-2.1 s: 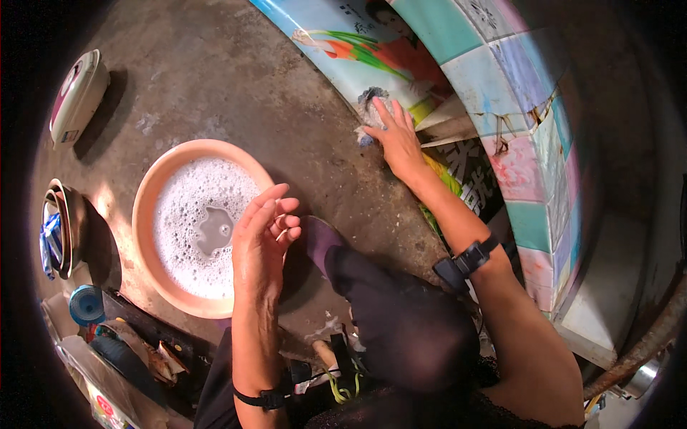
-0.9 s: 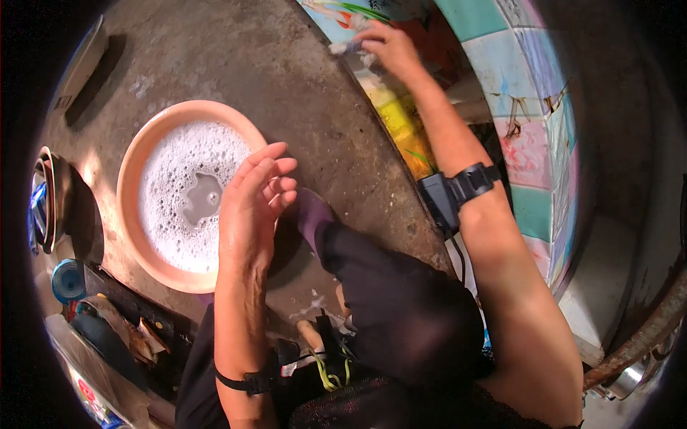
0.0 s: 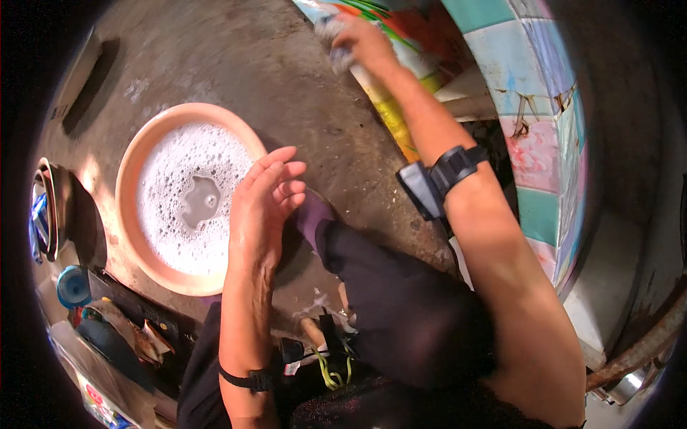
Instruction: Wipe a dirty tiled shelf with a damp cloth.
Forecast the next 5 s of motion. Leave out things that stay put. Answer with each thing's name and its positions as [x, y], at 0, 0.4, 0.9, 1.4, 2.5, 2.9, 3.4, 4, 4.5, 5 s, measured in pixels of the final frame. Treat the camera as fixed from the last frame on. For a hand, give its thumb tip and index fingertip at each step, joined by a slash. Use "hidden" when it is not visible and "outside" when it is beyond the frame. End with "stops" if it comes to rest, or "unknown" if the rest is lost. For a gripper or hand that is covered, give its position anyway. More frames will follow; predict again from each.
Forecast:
gray and white cloth: [337, 43] [362, 84] [354, 41] [368, 85] [366, 87] [339, 57] [347, 48] [402, 188] [331, 75] [398, 184]
right hand: [348, 46]/[338, 43] [374, 96]/[354, 79] [361, 39]/[347, 18] [383, 100]/[359, 85] [383, 111]/[360, 89] [351, 68]/[335, 45] [343, 65]/[339, 38] [411, 204]/[410, 201] [344, 93]/[338, 92] [412, 195]/[405, 191]

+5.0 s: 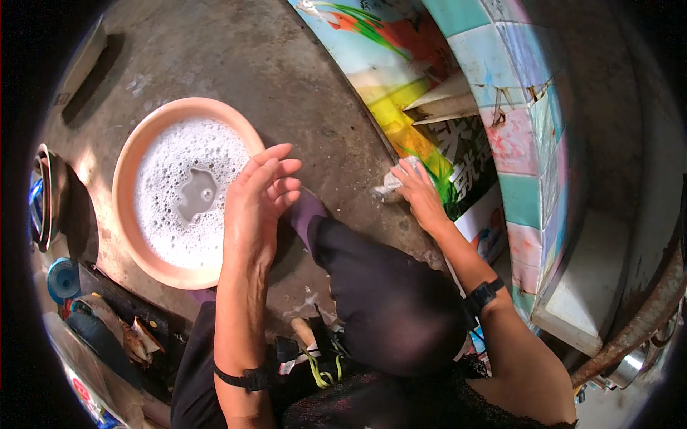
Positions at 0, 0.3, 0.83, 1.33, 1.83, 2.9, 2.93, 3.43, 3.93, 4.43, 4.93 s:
gray and white cloth: [394, 182] [339, 103] [384, 196] [335, 46] [360, 101] [325, 53] [328, 48] [363, 92] [384, 60] [390, 59] [331, 134]
left hand: [275, 161]/[287, 151] [272, 155]/[285, 146] [288, 156]/[299, 147] [281, 155]/[291, 149] [295, 158]/[305, 152] [289, 152]/[300, 146] [287, 151]/[298, 146] [275, 154]/[286, 145] [265, 159]/[276, 150] [288, 161]/[299, 152] [268, 125]/[283, 107]
right hand: [407, 193]/[400, 189] [349, 111]/[345, 107] [404, 201]/[388, 196] [339, 56]/[342, 28] [380, 106]/[364, 86] [336, 68]/[328, 54] [332, 59]/[323, 44] [374, 107]/[365, 86] [381, 70]/[387, 57] [398, 57]/[405, 47] [352, 132]/[335, 110]

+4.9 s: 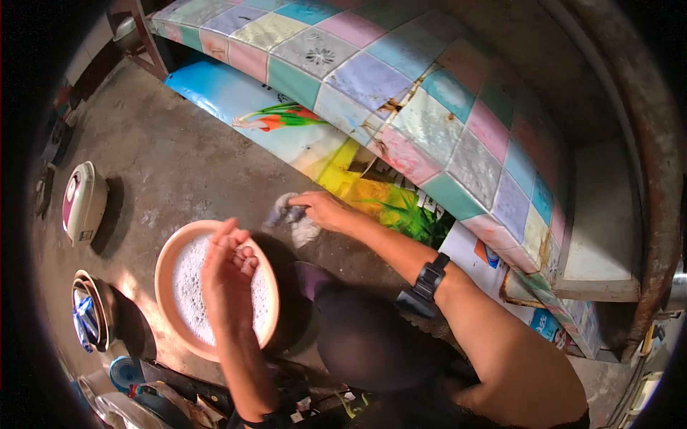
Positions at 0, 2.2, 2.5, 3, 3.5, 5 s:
gray and white cloth: [294, 218] [305, 90] [386, 141] [280, 56] [433, 186] [433, 77]
left hand: [222, 239]/[232, 223] [167, 352]/[170, 317] [177, 363]/[182, 329] [172, 343]/[179, 314] [181, 352]/[186, 317] [181, 343]/[187, 311]
right hand: [309, 209]/[290, 199] [308, 106]/[295, 105] [410, 164]/[399, 162] [267, 74]/[256, 76] [453, 204]/[441, 200] [431, 72]/[424, 58]

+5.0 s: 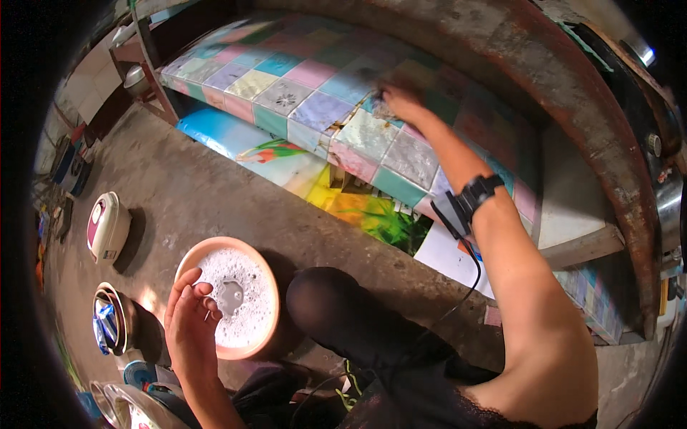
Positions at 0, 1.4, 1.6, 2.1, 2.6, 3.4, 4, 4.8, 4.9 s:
gray and white cloth: [383, 99] [307, 108] [390, 89] [336, 65] [286, 127] [289, 135] [378, 171] [402, 264] [389, 262]
left hand: [186, 289]/[194, 273] [218, 253]/[226, 245] [213, 251]/[223, 243] [190, 293]/[200, 285] [223, 254]/[235, 243] [222, 249]/[235, 240] [211, 271]/[220, 259] [200, 273]/[207, 257] [201, 274]/[207, 259]
right hand: [380, 94]/[374, 84] [307, 105]/[294, 93] [381, 94]/[377, 77] [331, 69]/[326, 59] [294, 127]/[273, 127] [299, 129]/[279, 130] [398, 186]/[373, 183] [423, 263]/[408, 265] [409, 257]/[395, 257]

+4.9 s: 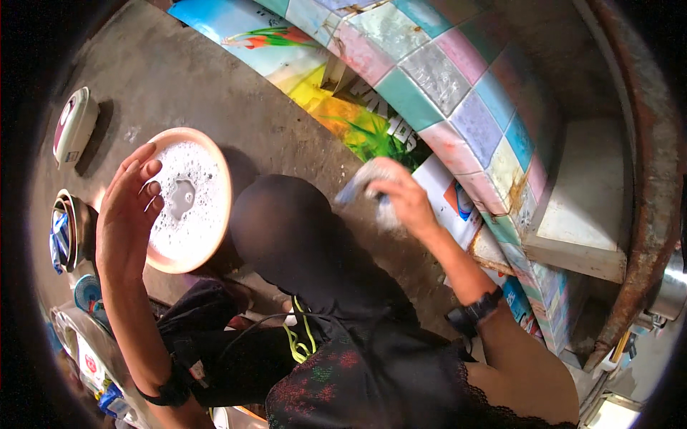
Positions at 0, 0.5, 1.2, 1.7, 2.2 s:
gray and white cloth: [371, 188] [396, 141] [333, 118] [410, 193] [341, 115]
left hand: [136, 163]/[150, 145] [147, 160]/[161, 147] [133, 164]/[150, 151] [162, 153]/[180, 145] [158, 146]/[177, 138]
right hand: [395, 189]/[380, 184] [393, 149]/[388, 125] [341, 130]/[320, 124] [427, 215]/[410, 209] [356, 137]/[340, 137]

